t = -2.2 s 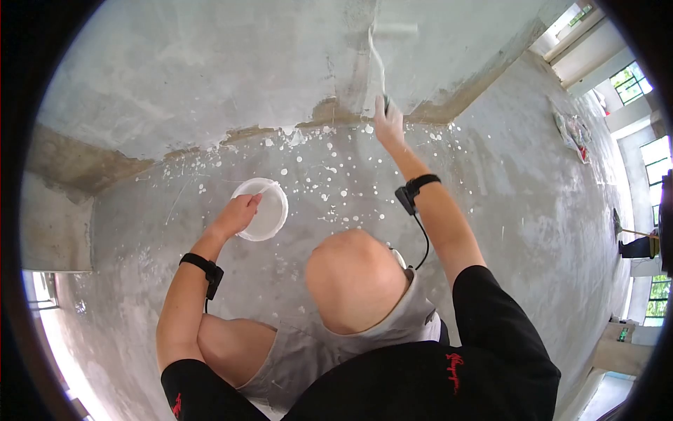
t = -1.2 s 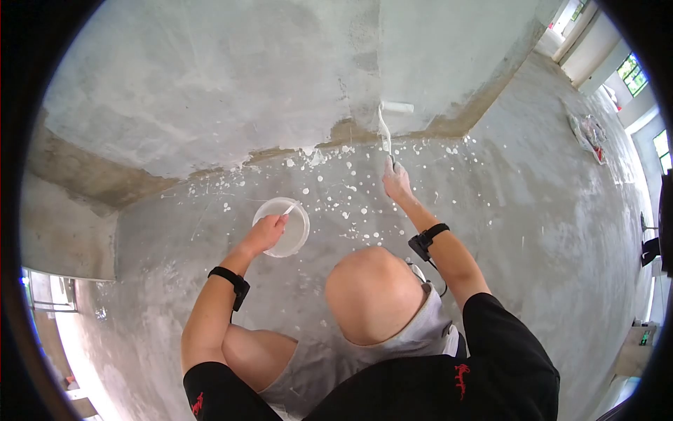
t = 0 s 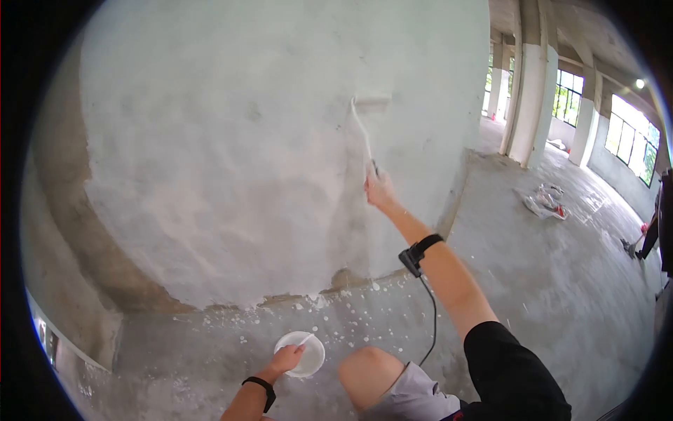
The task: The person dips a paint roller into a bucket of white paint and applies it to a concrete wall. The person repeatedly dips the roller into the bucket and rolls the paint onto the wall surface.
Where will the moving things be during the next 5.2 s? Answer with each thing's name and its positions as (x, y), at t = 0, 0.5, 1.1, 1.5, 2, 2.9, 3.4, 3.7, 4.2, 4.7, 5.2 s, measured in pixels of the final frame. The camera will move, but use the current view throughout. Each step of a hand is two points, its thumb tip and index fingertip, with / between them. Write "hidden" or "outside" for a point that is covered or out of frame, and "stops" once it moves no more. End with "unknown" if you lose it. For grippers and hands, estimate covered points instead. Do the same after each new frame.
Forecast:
small white paint roller: (362, 127) (366, 254) (373, 277) (405, 205) (397, 277) (431, 163) (439, 102) (425, 189) (427, 205) (459, 106) (435, 214)
left hand: (303, 347)/(298, 353) (300, 344)/(296, 355) (301, 342)/(296, 354) (301, 339)/(297, 351) (299, 338)/(295, 350) (298, 335)/(295, 344) (297, 338)/(294, 346) (294, 338)/(290, 347) (295, 338)/(292, 347) (292, 335)/(289, 345) (290, 333)/(288, 342)
right hand: (368, 163)/(367, 180) (376, 280)/(375, 288) (382, 311)/(381, 300) (412, 234)/(409, 249) (404, 291)/(405, 305) (438, 192)/(437, 208) (444, 127)/(441, 148) (433, 216)/(431, 234) (435, 230)/(431, 246) (465, 133)/(463, 152) (443, 236)/(438, 254)

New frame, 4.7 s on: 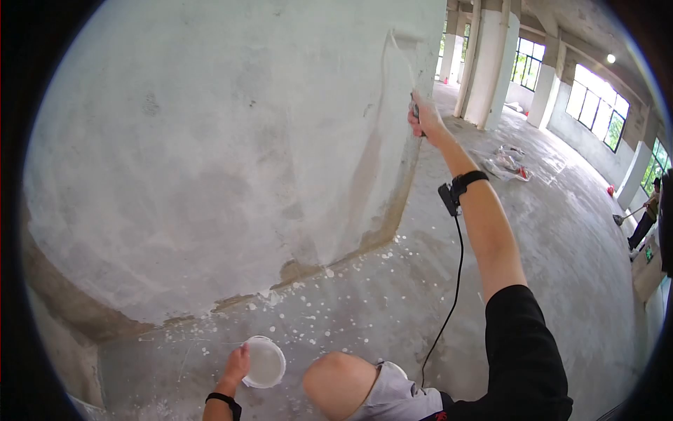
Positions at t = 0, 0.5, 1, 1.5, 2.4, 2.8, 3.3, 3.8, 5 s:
small white paint roller: (405, 61) (383, 190) (421, 83) (413, 116) (298, 363) (273, 368) (273, 365) (271, 367) (259, 362)
right hand: (414, 92)/(412, 115) (395, 215)/(392, 236) (427, 110)/(423, 134) (422, 145)/(418, 166) (321, 353)/(339, 349) (279, 363)/(302, 351) (285, 359)/(288, 348) (282, 363)/(287, 352) (270, 354)/(284, 345)

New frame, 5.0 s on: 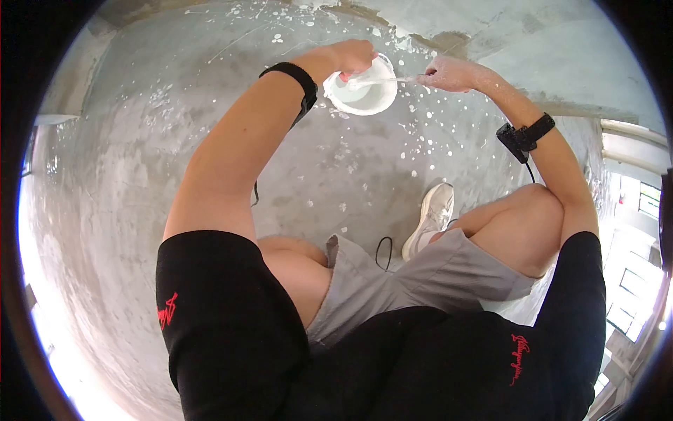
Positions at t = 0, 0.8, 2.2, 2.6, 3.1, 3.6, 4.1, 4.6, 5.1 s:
small white paint roller: (387, 80) (385, 79) (382, 73) (381, 75) (383, 72) (379, 70) (382, 70) (392, 85) (438, 82)
left hand: (377, 56)/(363, 66) (371, 61)/(361, 67) (374, 54)/(360, 61) (369, 53)/(358, 60) (360, 59)/(364, 59) (354, 58)/(360, 55) (356, 58)/(360, 56) (366, 50)/(359, 55) (361, 55)/(362, 57)
right hand: (419, 82)/(437, 89) (420, 82)/(438, 94) (413, 78)/(431, 93) (413, 79)/(431, 93) (421, 79)/(437, 91) (418, 75)/(434, 89) (419, 75)/(434, 90) (430, 87)/(449, 103) (481, 124)/(475, 144)

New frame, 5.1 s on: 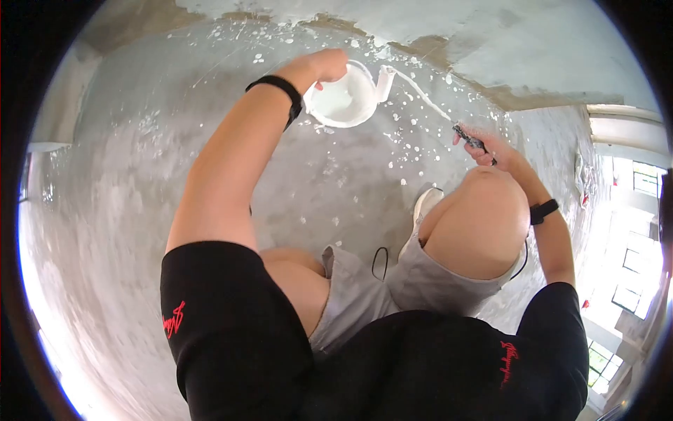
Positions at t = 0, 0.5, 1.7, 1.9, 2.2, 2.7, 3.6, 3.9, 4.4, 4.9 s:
small white paint roller: (416, 89) (545, 108) (598, 111) (588, 114) (610, 113) hidden (559, 110) (591, 109) hidden (589, 107)
white plastic paint bucket: (342, 95) (349, 95) (351, 93) (353, 93) (345, 94) (359, 92) (353, 92) (366, 90) (353, 91) (356, 89)
left hand: (340, 69)/(341, 71) (345, 63)/(335, 68) (344, 57)/(336, 66) (346, 57)/(337, 66) (338, 58)/(330, 65) (356, 57)/(346, 66) (345, 60)/(335, 65) (360, 58)/(352, 66) (351, 54)/(341, 61) (353, 54)/(343, 60)
right hand: (463, 126)/(459, 147) (539, 138)/(534, 143) (587, 131)/(583, 135) (578, 135)/(575, 139) (599, 132)/(596, 135) (636, 121)/(631, 120) (553, 132)/(547, 135) (581, 128)/(574, 131) (638, 126)/(630, 129) (578, 124)/(572, 128)

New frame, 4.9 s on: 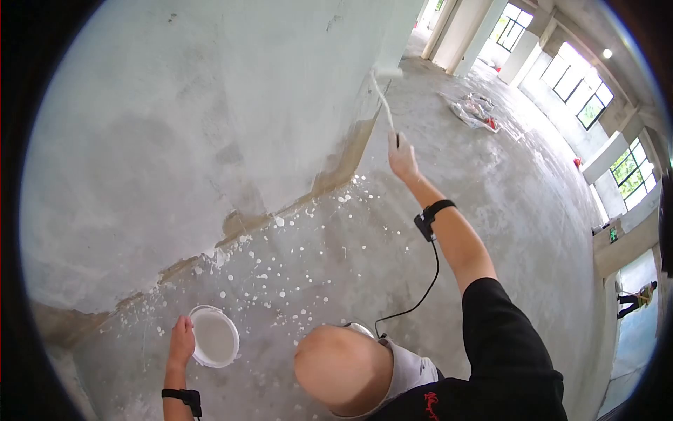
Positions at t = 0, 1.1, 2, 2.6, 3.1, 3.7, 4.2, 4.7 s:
small white paint roller: (383, 99) (385, 113) (381, 99) (341, 180) (366, 142) (340, 179) (349, 180) (336, 175)
left hand: (187, 319)/(188, 324) (189, 318)/(191, 325) (189, 321)/(191, 327) (189, 322)/(191, 328) (191, 319)/(192, 320) (193, 332)/(190, 331) (196, 334)/(194, 330) (201, 335)/(197, 335)
right hand: (391, 133)/(392, 140) (393, 145)/(395, 155) (391, 134)/(393, 141) (354, 210)/(356, 206) (366, 170)/(371, 154) (350, 209)/(355, 205) (351, 206)/(350, 190) (345, 206)/(351, 212)

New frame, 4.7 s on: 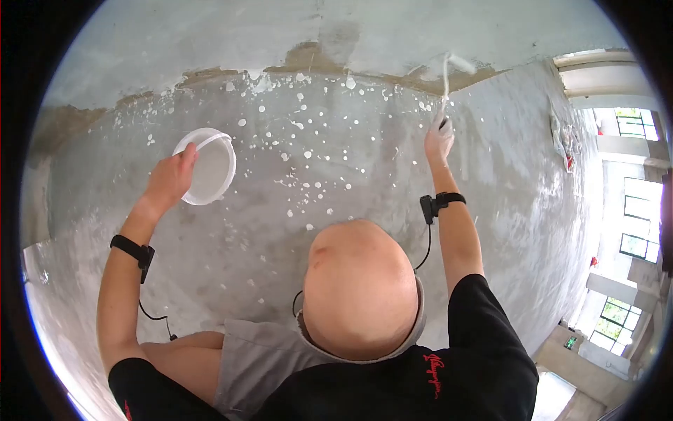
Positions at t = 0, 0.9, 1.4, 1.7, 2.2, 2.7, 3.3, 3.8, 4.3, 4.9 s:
small white paint roller: (447, 81) (452, 77) (424, 95) (411, 102) (510, 64) (442, 104) (520, 71) (464, 103) (576, 59) (475, 89)
left hand: (193, 157)/(189, 155) (192, 149)/(190, 145) (190, 145)/(188, 142) (191, 142)/(189, 140) stops
right hand: (436, 114)/(435, 123) (444, 109)/(445, 118) (422, 119)/(423, 129) (411, 119)/(415, 132) (497, 97)/(492, 102) (445, 125)/(447, 137) (515, 105)/(511, 114) (469, 127)/(466, 138) (567, 90)/(560, 97) (469, 118)/(466, 128)

